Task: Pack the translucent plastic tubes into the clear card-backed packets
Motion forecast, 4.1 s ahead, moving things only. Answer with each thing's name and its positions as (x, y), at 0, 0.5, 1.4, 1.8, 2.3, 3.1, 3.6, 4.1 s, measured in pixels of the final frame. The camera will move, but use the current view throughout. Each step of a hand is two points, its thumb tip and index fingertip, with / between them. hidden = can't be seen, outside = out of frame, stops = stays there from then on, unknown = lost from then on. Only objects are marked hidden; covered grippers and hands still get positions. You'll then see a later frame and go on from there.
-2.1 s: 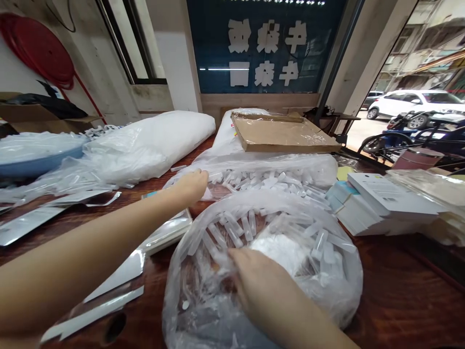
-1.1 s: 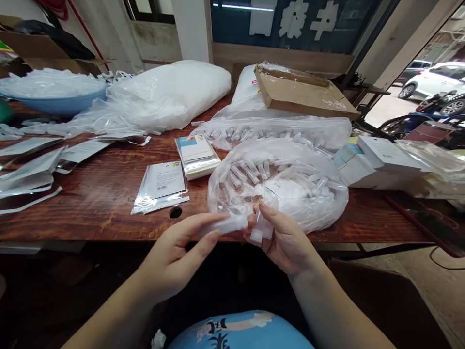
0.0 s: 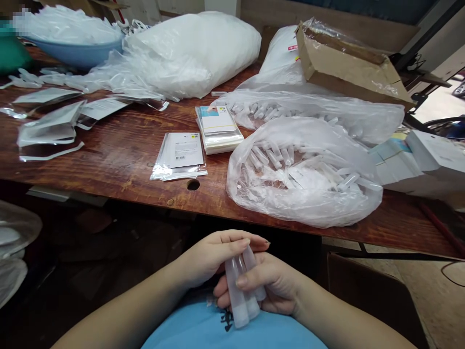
bunch of translucent plastic tubes: (242, 286) (240, 280) (242, 272) (250, 279) (251, 286) (255, 303) (261, 285) (265, 295)
clear card-backed packet: (182, 153) (182, 153) (184, 146) (175, 144) (212, 229) (237, 222) (230, 233) (234, 247)
left hand: (249, 241)/(267, 244) (182, 163)/(185, 151) (181, 158)/(185, 154) (167, 149)/(174, 139) (190, 251)/(209, 223) (236, 246)/(235, 230) (244, 264)/(249, 248) (258, 300)/(264, 262)
right hand: (238, 290)/(219, 285) (239, 308)/(221, 285) (234, 276)/(214, 261) (241, 267)/(222, 249) (245, 300)/(225, 266) (241, 315)/(227, 298) (250, 302)/(268, 256) (247, 308)/(268, 254)

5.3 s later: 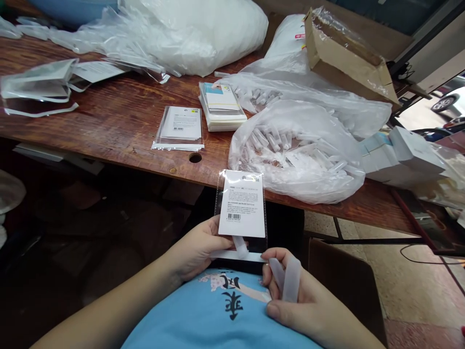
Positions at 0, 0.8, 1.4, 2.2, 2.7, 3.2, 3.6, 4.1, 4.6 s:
bunch of translucent plastic tubes: (280, 274) (283, 256) (277, 267) (278, 256) (297, 252) (264, 234) (271, 247) (262, 235) (252, 242)
clear card-backed packet: (242, 210) (253, 207) (259, 214) (268, 222) (270, 219) (257, 207) (262, 211) (262, 210) (258, 216)
left hand: (241, 245)/(246, 224) (251, 240)/(260, 222) (260, 258)/(272, 237) (282, 274)/(293, 256) (276, 273)/(288, 253) (249, 246)/(265, 225) (251, 255)/(267, 224) (253, 256)/(273, 223) (253, 254)/(267, 228)
right hand: (270, 304)/(262, 259) (285, 246)/(271, 235) (277, 252)/(270, 253) (285, 236)/(295, 226) (289, 233)/(298, 218) (302, 260)/(295, 219) (290, 263)/(288, 257) (277, 256)/(281, 222) (278, 260)/(273, 208)

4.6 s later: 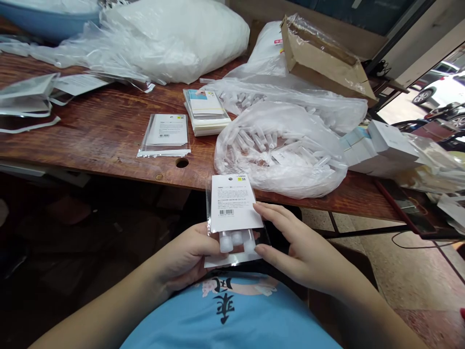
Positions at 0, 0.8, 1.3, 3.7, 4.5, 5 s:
clear card-backed packet: (234, 213) (235, 214) (223, 209) (73, 79) stops
bunch of translucent plastic tubes: hidden hidden hidden (258, 78) (240, 200) (242, 218)
left hand: (237, 252)/(252, 225) (227, 265)/(254, 226) (228, 256)/(252, 219) (267, 84)/(263, 96) (247, 201)/(249, 194) (246, 217)/(257, 228)
right hand: (262, 255)/(256, 206) (240, 231)/(238, 192) (234, 215)/(222, 191) (271, 114)/(262, 120) (248, 208)/(238, 208) (242, 227)/(230, 228)

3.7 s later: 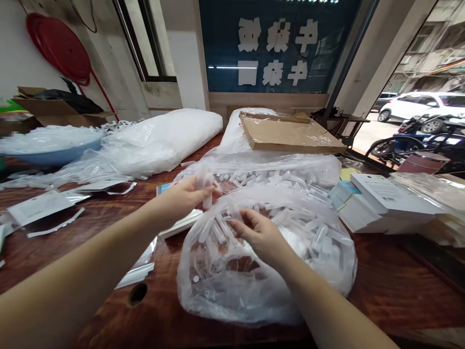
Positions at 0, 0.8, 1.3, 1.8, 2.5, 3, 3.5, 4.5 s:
bunch of translucent plastic tubes: (206, 190) outside outside outside outside outside outside outside
clear card-backed packet: (139, 262) (139, 262) (139, 262) (139, 262) (128, 242) (166, 339) (169, 332) outside
left hand: (215, 196)/(220, 199) outside outside outside (109, 261)/(119, 250) outside outside/(120, 348) outside
right hand: (231, 221)/(227, 220) outside outside outside outside unknown

